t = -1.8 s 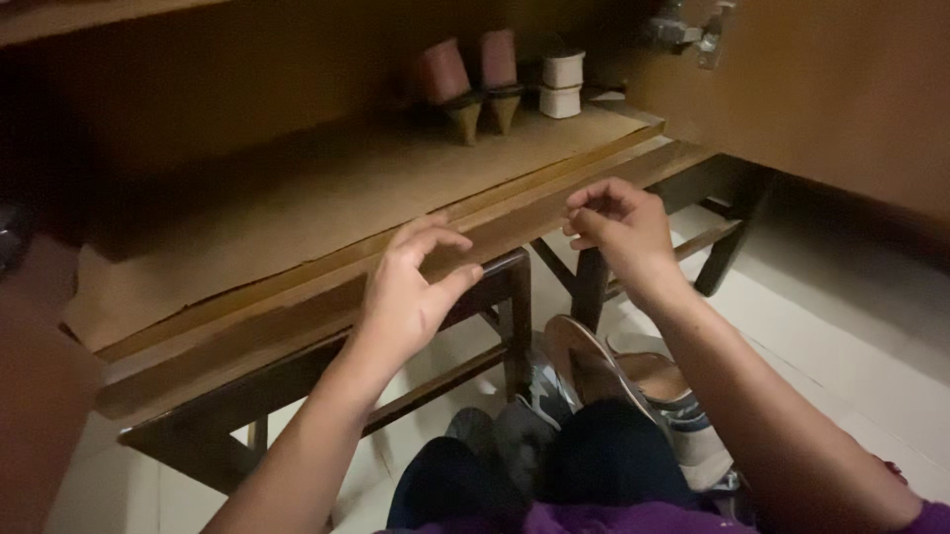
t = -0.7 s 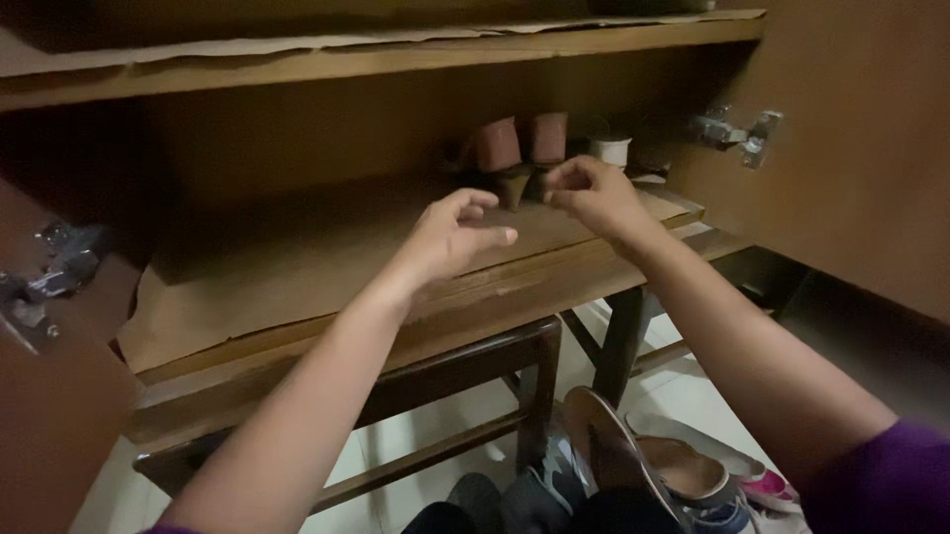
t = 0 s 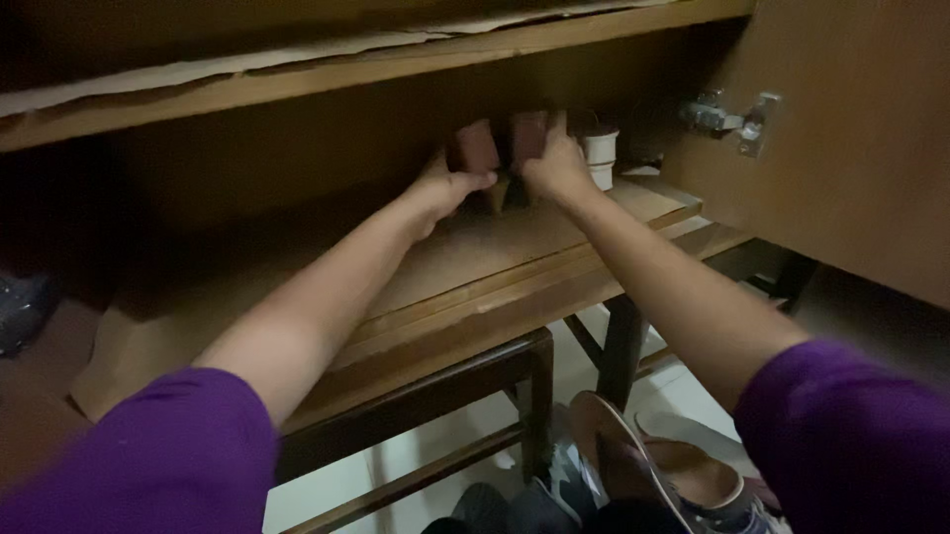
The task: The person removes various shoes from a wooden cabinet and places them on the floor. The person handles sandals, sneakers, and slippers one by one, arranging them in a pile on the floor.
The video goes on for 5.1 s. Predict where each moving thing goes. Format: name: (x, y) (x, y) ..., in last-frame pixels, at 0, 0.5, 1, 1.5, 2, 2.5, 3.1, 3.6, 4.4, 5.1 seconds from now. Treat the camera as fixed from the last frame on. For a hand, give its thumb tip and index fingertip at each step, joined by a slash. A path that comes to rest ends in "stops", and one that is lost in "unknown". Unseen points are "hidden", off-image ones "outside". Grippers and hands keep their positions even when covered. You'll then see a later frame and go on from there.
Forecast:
pink block-heel sandal: (473, 147) (471, 141) (468, 147) (497, 177) (546, 223) (569, 253) (688, 340) (822, 456) outside outside
pink block-heel sandal: (528, 135) (522, 127) (526, 137) (555, 151) (616, 188) (672, 227) (828, 303) outside outside outside
left hand: (496, 176)/(466, 146) (484, 161)/(464, 151) (482, 163)/(464, 165) (542, 213)/(505, 175) (581, 301)/(569, 237) (598, 351)/(591, 279) (665, 447)/(671, 357) outside/(791, 457) outside outside
right hand: (522, 164)/(559, 110) (517, 139)/(520, 108) (542, 137)/(550, 114) (569, 175)/(583, 139) (643, 229)/(666, 190) (699, 293)/(740, 248) (855, 386)/(928, 351) outside outside outside

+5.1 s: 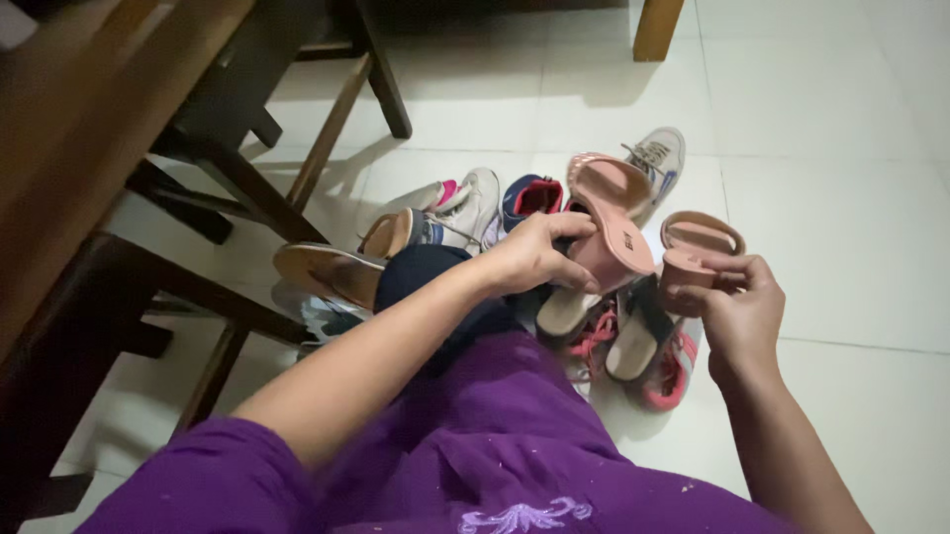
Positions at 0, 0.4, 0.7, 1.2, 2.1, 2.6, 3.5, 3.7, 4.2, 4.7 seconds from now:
pink block-heel sandal: (610, 220) (626, 283) (656, 298) (695, 303) (692, 342) (692, 342) hidden hidden hidden hidden
pink block-heel sandal: (695, 255) (688, 319) (714, 314) (742, 343) (746, 383) (746, 383) hidden hidden hidden hidden
left hand: (593, 293)/(603, 247) (600, 340)/(617, 300) (628, 351)/(647, 314) (654, 349)/(675, 310) (545, 302)/(545, 284) (402, 273)/(409, 267) (1, 318)/(40, 288) outside outside outside
right hand: (680, 290)/(707, 267) (680, 363)/(700, 342) (691, 358)/(720, 341) (704, 379)/(727, 365) (592, 317)/(587, 312) (513, 291)/(508, 285) (305, 269)/(296, 263) (180, 246)/(179, 237) outside outside

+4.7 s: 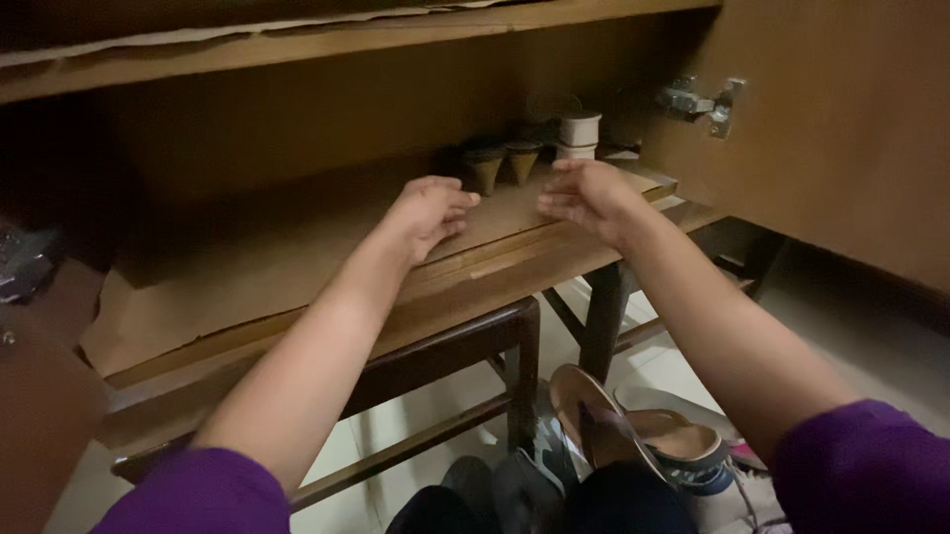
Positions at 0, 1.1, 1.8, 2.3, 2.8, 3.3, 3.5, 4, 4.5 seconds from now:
dark-strapped sandal with tan heel: (482, 166) (489, 171) (502, 186) (511, 177) (573, 230) (665, 306) (718, 345) (839, 434) outside
dark-strapped sandal with tan heel: (521, 160) (525, 161) (549, 169) (575, 171) (647, 222) (758, 321) (811, 368) outside outside
left hand: (474, 194)/(463, 184) (500, 144)/(496, 157) (517, 175)/(512, 177) (537, 206)/(528, 204) (588, 253)/(579, 255) (668, 327)/(651, 321) (707, 360)/(694, 357) (821, 437)/(815, 431) outside
right hand: (573, 171)/(556, 165) (542, 139)/(534, 145) (568, 161)/(556, 162) (608, 196)/(593, 196) (686, 254)/(660, 248) (786, 343)/(751, 331) (836, 384)/(795, 368) outside/(911, 466) outside

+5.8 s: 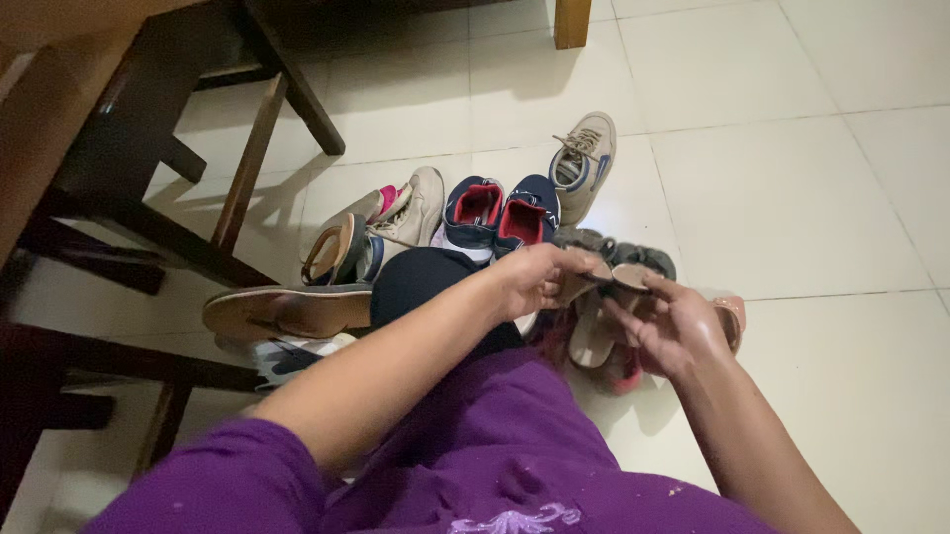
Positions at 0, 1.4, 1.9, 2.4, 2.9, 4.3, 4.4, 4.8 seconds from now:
dark-strapped sandal with tan heel: (637, 273) (612, 283) stops
left hand: (583, 263)/(590, 269) (270, 321)/(293, 307) outside outside outside outside outside outside
right hand: (650, 275)/(631, 275) (353, 267)/(348, 271) (123, 229)/(115, 246) outside outside outside outside outside

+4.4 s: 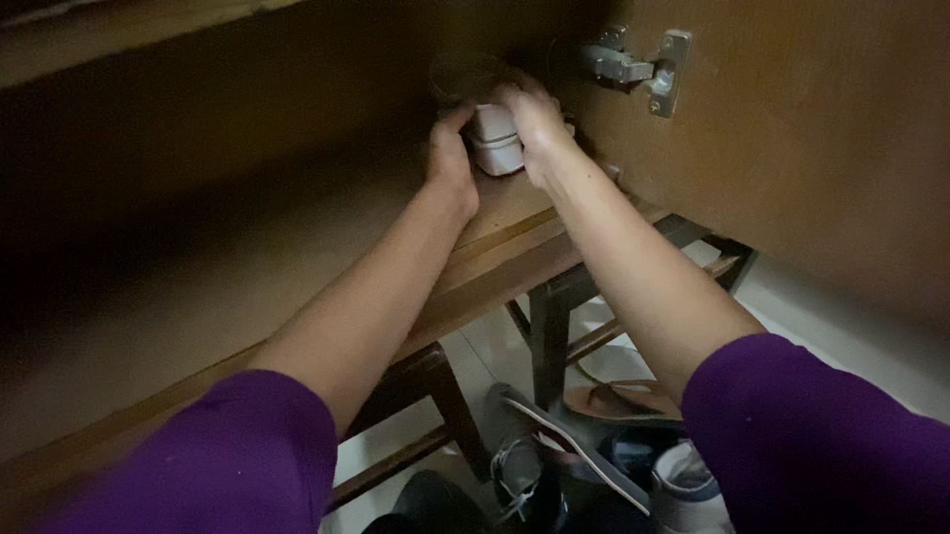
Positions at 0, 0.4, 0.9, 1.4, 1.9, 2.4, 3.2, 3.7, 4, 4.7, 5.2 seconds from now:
pair of white block-heel sandals: (496, 136) (502, 138) (501, 158) (494, 210) (594, 301) (666, 397) outside outside outside outside outside
left hand: (469, 103)/(474, 102) (463, 105)/(471, 105) (448, 131)/(461, 130) (419, 224)/(445, 198) (507, 368)/(515, 309) (627, 467)/(636, 432) outside outside outside outside outside
right hand: (500, 94)/(495, 76) (500, 95)/(506, 62) (489, 143)/(527, 93) (486, 234)/(471, 206) (610, 425)/(600, 374) outside/(733, 456) outside outside outside outside outside

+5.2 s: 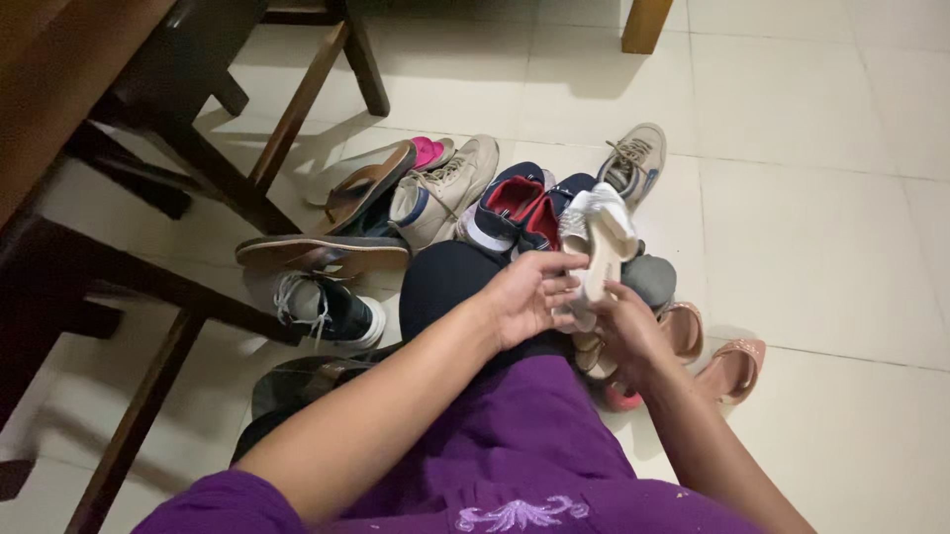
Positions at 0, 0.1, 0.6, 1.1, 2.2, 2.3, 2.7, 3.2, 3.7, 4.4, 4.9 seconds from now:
pair of white block-heel sandals: (597, 249) (606, 253) (598, 219) stops
left hand: (578, 256)/(587, 265) (565, 260)/(575, 268) (488, 243)/(503, 247) (350, 244)/(364, 239) (22, 358)/(45, 349) outside outside unknown
right hand: (591, 299)/(598, 278) (596, 311)/(607, 287) (565, 298)/(568, 279) (513, 285)/(502, 279) (191, 314)/(180, 306) (142, 301)/(132, 292) outside unknown

